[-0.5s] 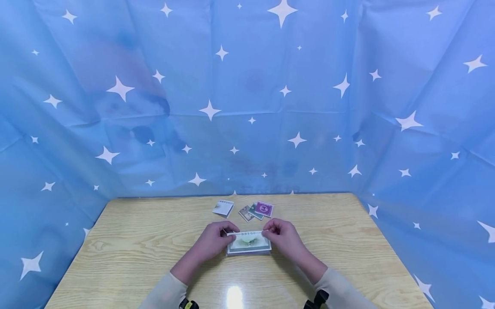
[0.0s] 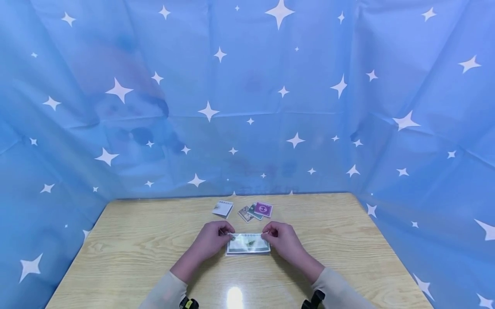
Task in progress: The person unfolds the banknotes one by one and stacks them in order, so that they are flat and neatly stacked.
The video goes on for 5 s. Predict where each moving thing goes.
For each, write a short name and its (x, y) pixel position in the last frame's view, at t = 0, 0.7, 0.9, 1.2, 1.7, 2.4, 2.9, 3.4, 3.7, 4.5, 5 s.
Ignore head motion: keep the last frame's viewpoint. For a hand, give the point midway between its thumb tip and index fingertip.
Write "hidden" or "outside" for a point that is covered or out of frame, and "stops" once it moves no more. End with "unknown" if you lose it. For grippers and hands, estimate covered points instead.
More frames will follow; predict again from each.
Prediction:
left hand: (239, 236) (238, 238) (238, 238) (237, 237) (237, 237) (236, 234) (225, 213) (224, 203) stops
right hand: (268, 236) (267, 237) (266, 238) (266, 237) (266, 238) (266, 235) (255, 219) (238, 203) (233, 210) stops

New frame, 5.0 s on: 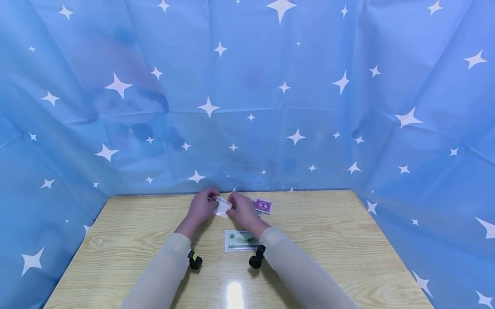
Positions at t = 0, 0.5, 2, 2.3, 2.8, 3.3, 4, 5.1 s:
white 1-yuan banknote: (222, 207) (226, 208) (247, 226) (249, 231) (249, 232) (249, 233) (251, 234) (248, 231)
left hand: (224, 200) (227, 202) (247, 220) (248, 225) (249, 226) (248, 226) (251, 229) (245, 224)
right hand: (233, 208) (239, 204) (259, 218) (261, 222) (261, 224) (261, 225) (263, 225) (270, 222)

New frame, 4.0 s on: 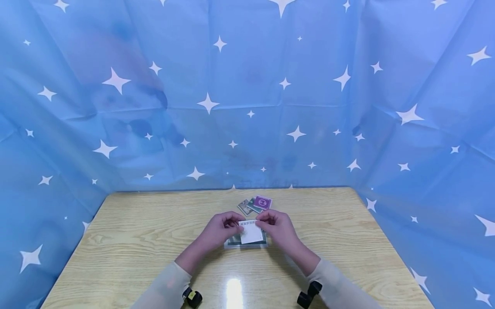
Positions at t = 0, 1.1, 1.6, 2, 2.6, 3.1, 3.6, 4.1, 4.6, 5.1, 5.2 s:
left hand: (251, 226) (244, 221) (243, 220) (244, 227) (243, 228) (242, 230) (242, 229) (242, 229) (247, 217) (260, 199) (262, 199)
right hand: (262, 222) (269, 219) (271, 220) (269, 227) (267, 227) (266, 229) (266, 230) (266, 228) (271, 216) (275, 201) (275, 201)

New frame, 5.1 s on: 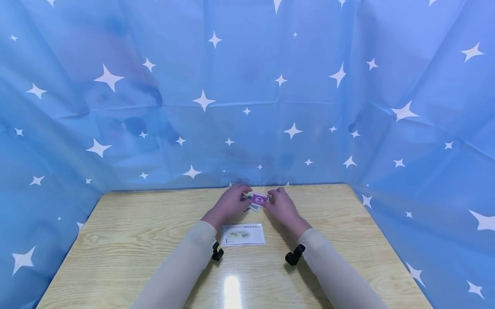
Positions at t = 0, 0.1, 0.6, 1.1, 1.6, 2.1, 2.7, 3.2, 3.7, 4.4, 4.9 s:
magenta banknote: (260, 200) (260, 200) (260, 201) (260, 200) (260, 201) (260, 201) (257, 208) (253, 219) (248, 222) stops
left hand: (257, 197) (259, 197) (261, 198) (262, 197) (263, 197) (262, 195) (258, 202) (253, 214) (256, 217) (253, 213) (246, 212)
right hand: (272, 199) (271, 199) (269, 202) (270, 201) (270, 203) (272, 199) (269, 203) (264, 214) (259, 215) (259, 213) (263, 212)

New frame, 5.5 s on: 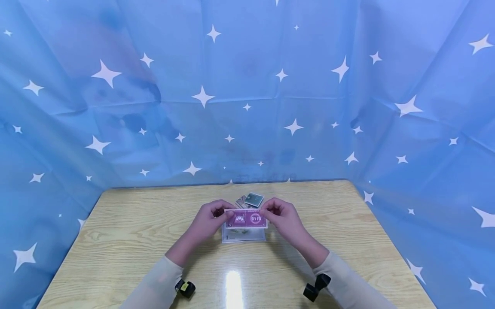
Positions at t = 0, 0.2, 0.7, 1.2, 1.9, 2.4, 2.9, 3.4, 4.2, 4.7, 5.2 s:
magenta banknote: (247, 218) (246, 219) (244, 222) (242, 228) (243, 229) stops
left hand: (241, 212) (240, 213) (239, 217) (237, 221) (238, 222) (239, 224) (238, 225) (238, 225) (250, 202) (254, 196) (256, 197)
right hand: (267, 212) (267, 212) (264, 215) (261, 220) (260, 224) (261, 226) (261, 226) (261, 225) (266, 200) (264, 200) (262, 202)

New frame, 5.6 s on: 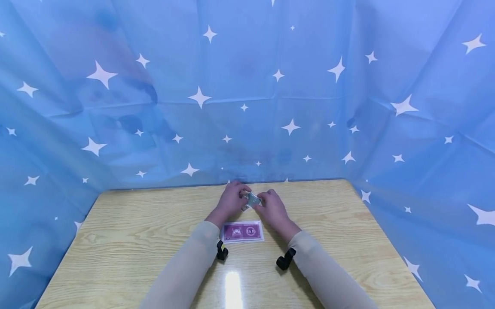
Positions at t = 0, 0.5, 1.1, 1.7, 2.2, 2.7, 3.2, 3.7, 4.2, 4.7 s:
dark green banknote: (252, 199) (254, 200) (255, 199) (254, 206) (250, 216) (246, 225) (243, 230) stops
left hand: (255, 196) (257, 196) (258, 196) (255, 205) (251, 215) (247, 226) (246, 225) (249, 224) (249, 224) (244, 222)
right hand: (261, 202) (261, 202) (266, 199) (264, 203) (259, 211) (254, 220) (251, 224) (253, 224) (254, 223) (259, 222)

